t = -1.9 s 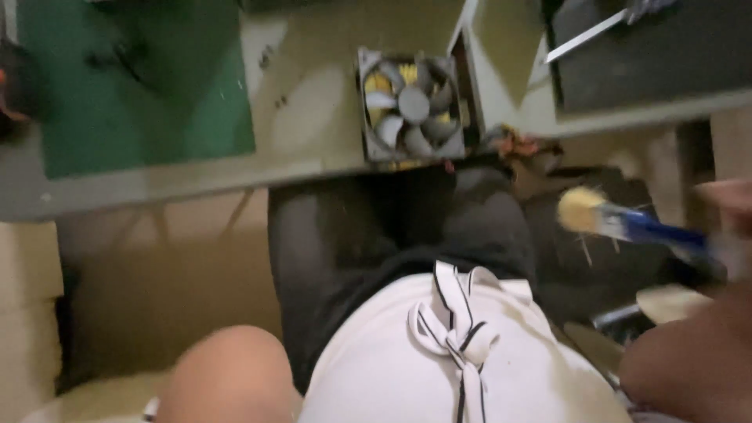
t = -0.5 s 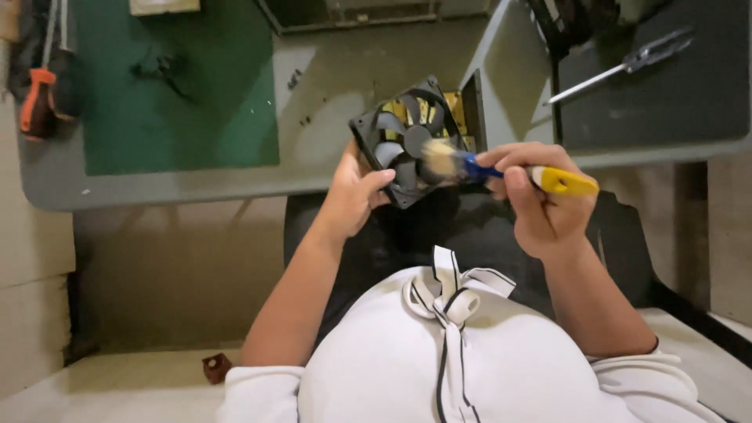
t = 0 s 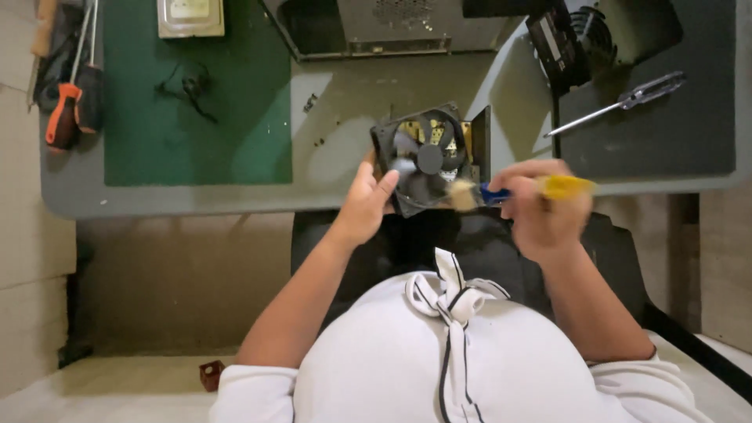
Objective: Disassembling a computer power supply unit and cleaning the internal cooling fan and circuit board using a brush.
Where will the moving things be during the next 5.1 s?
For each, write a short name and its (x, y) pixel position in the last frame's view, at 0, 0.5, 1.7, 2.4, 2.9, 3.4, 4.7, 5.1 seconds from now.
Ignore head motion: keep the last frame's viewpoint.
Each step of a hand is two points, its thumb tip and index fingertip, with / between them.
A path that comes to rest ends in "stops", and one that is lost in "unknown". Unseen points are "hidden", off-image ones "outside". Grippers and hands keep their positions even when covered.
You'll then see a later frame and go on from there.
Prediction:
black cooling fan: (427, 160) (428, 152) (417, 136) (449, 134) (456, 148) (471, 147) (446, 149) (472, 168)
blue and yellow paintbrush: (517, 192) (503, 193) (515, 216) (573, 239) (581, 230) (605, 163) (622, 181) (661, 127)
left hand: (386, 170)/(382, 154) (391, 161)/(383, 141) (388, 148)/(385, 146) (467, 190)/(458, 135) (463, 195)/(447, 121) (453, 198)/(446, 180) (423, 162)/(422, 134) (449, 185)/(464, 169)
right hand: (517, 182)/(500, 188) (497, 201)/(486, 202) (510, 232)/(496, 229) (606, 288)/(556, 265) (626, 243)/(578, 241) (695, 117)/(636, 159) (675, 172)/(617, 182) (736, 169)/(670, 118)

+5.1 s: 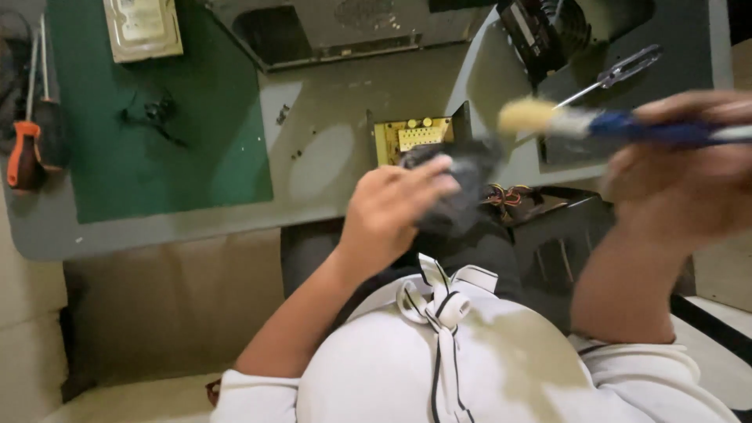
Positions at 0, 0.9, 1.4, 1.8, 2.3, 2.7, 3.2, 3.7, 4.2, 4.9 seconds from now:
black cooling fan: (452, 186) (453, 210) (451, 202) (457, 201) (456, 195) (456, 196) (455, 193) stops
blue and yellow paintbrush: (640, 129) (476, 167) (538, 151) (548, 176) (521, 196) (511, 196) (510, 194) (508, 201) (533, 148) (526, 134)
left hand: (431, 202)/(445, 185) (454, 241)/(450, 243) (448, 235)/(451, 237) (451, 228)/(454, 230) (455, 224)/(460, 227) (464, 225)/(460, 229) (462, 223)/(458, 228) (461, 226)/(461, 229) (455, 226)/(453, 229) (459, 227)/(454, 233)
right hand: (721, 171)/(650, 117) (466, 152)/(473, 143) (536, 130)/(520, 128) (548, 154)/(544, 156) (505, 200)/(519, 186) (493, 198)/(497, 186) (492, 201)/(491, 186) (491, 210)/(486, 196) (526, 135)/(535, 127) (514, 108)/(529, 116)

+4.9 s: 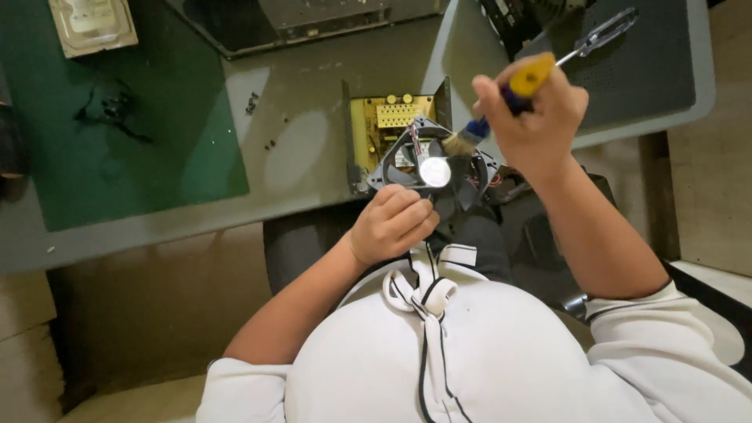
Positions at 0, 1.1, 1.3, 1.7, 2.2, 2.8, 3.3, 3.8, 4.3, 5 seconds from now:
black cooling fan: (432, 173) (427, 173) (429, 172) (433, 177) (434, 178) (436, 181) (441, 187) (374, 112) (399, 138) (401, 138)
blue and yellow paintbrush: (496, 112) (549, 115) (541, 133) (551, 125) (500, 149) (487, 149) (532, 129) (643, 142) (476, 155) (465, 148)
left hand: (437, 213)/(432, 219) (427, 211)/(428, 217) (430, 214)/(429, 217) (432, 213)/(432, 218) (434, 219)/(436, 218) (438, 215)/(438, 216) (429, 214)/(435, 212) (342, 86)/(334, 105) (367, 99)/(363, 118) (369, 107)/(359, 100)
right hand: (482, 85)/(498, 93) (561, 64)/(566, 57) (546, 92)/(556, 91) (550, 89)/(554, 88) (519, 106)/(514, 99) (510, 108)/(499, 106) (558, 55)/(563, 53) (717, 89)/(671, 94) (412, 169)/(419, 108) (406, 163)/(401, 116)

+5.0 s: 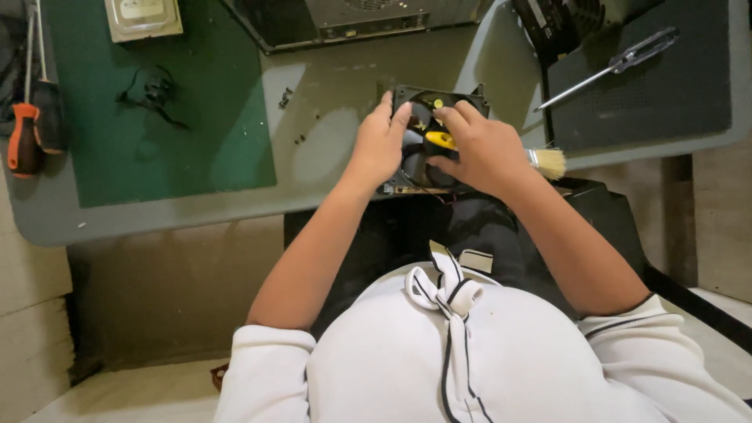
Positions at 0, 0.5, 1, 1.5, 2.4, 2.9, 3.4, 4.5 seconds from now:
black cooling fan: (432, 139) (426, 146) (427, 144) (427, 144) (429, 139) (435, 116) (433, 101) (436, 89)
blue and yellow paintbrush: (496, 153) (486, 153) (486, 146) (490, 148) (474, 166) (460, 113) (501, 70) (516, 66)
left hand: (405, 105)/(393, 97) (388, 123)/(371, 93) (383, 133)/(373, 102) (383, 134)/(374, 102) (389, 140)/(376, 112) (407, 164)/(414, 124) (396, 149)/(406, 107) (386, 146)/(394, 113)
right hand: (435, 164)/(435, 116) (432, 164)/(432, 129) (427, 162)/(433, 125) (427, 158)/(430, 125) (417, 143)/(446, 126) (432, 114)/(450, 109) (444, 80)/(460, 67) (469, 56)/(467, 66)

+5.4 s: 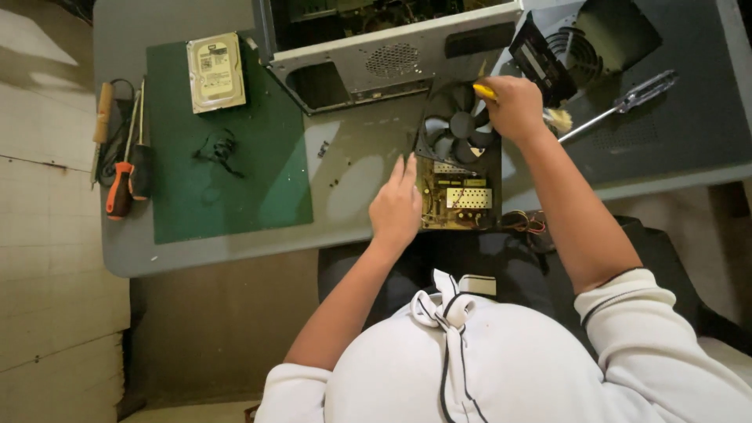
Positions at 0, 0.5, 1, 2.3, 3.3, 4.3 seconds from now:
black cooling fan: (461, 125) (461, 109) (440, 126) (451, 175) (453, 179) (449, 181)
blue and yellow paintbrush: (521, 106) (512, 93) (501, 107) (542, 198) (508, 199) (499, 200)
left hand: (411, 185)/(413, 157) (410, 186)/(416, 160) (447, 189)/(433, 165) (419, 183)/(408, 149) (411, 184)/(404, 155) (408, 185)/(401, 157)
right hand: (482, 91)/(490, 97) (496, 86)/(496, 93) (469, 91)/(463, 84) (488, 188)/(503, 187) (459, 194)/(452, 164) (444, 195)/(455, 162)

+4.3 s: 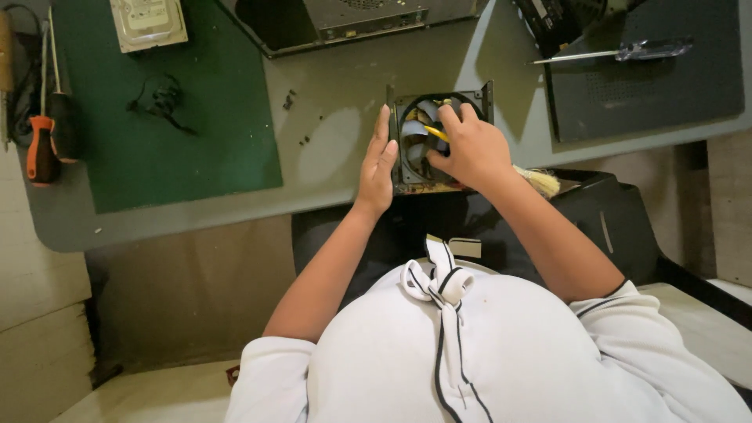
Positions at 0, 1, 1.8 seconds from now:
blue and yellow paintbrush: (491, 160) (485, 170) (531, 172)
left hand: (392, 143)/(383, 110) (394, 143)/(386, 109) (430, 183)/(454, 82)
right hand: (431, 154)/(444, 117) (429, 150)/(451, 122) (489, 148)/(501, 124)

